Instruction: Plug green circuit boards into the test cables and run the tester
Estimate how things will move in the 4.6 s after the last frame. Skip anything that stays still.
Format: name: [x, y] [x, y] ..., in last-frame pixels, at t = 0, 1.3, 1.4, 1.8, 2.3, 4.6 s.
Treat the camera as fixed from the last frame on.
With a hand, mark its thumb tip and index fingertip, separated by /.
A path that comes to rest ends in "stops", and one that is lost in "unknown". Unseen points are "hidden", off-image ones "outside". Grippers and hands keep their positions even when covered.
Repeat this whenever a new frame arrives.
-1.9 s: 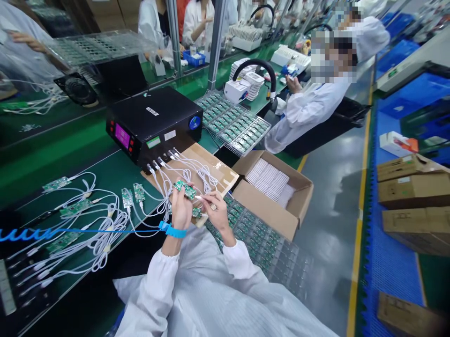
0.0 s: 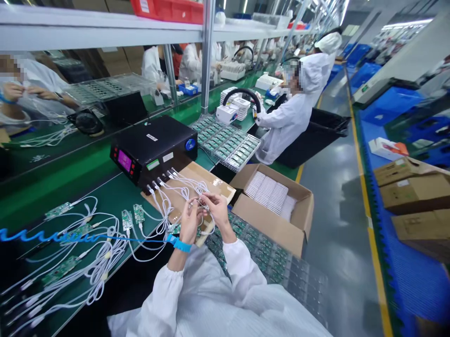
green circuit board: [196, 202] [198, 201] [199, 200] [205, 200] [211, 197] hidden
left hand: [197, 200]/[198, 199] [202, 198]/[200, 198] [202, 198]/[201, 197] [194, 195]/[192, 189] [142, 172]/[128, 162] outside
right hand: [201, 197]/[200, 195] [202, 197]/[201, 194] [204, 200]/[204, 191] [211, 208]/[210, 206] [217, 206]/[216, 203] [122, 291]/[135, 291]

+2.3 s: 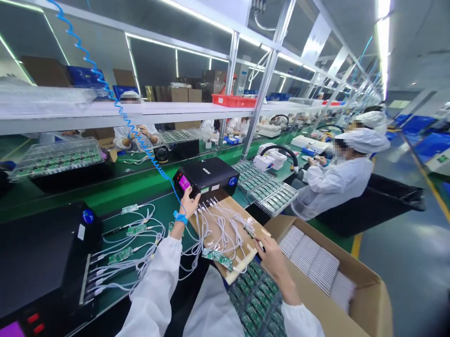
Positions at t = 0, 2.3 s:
left hand: [200, 192]/[191, 184] [76, 255]/[91, 236]
right hand: [255, 240]/[253, 239] [143, 305]/[151, 314]

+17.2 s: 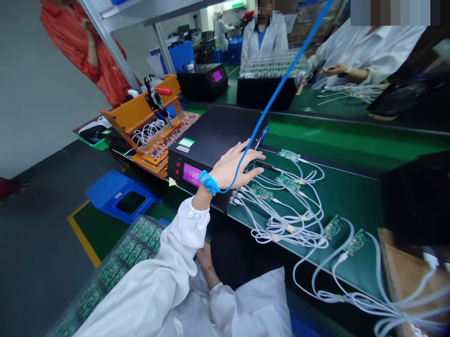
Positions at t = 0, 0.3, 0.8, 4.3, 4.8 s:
left hand: [261, 170]/[265, 160] [261, 169]/[265, 159] [251, 165]/[264, 159] unknown
right hand: [194, 242]/[192, 243] [192, 244]/[191, 245] [192, 245]/[192, 247] [298, 297]/[347, 296] [271, 275]/[305, 263]

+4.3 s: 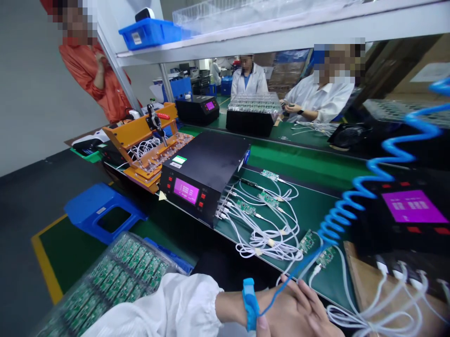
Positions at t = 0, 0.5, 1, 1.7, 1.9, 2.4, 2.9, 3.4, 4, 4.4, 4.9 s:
right hand: [270, 299]/[307, 293] [249, 281]/[277, 268] [241, 267]/[246, 267] [252, 241]/[254, 237] [247, 244]/[253, 234] [257, 211]/[252, 211] [281, 213]/[280, 212] [260, 209]/[259, 211] [252, 210]/[255, 210] [272, 212]/[274, 215] [264, 204]/[256, 200]

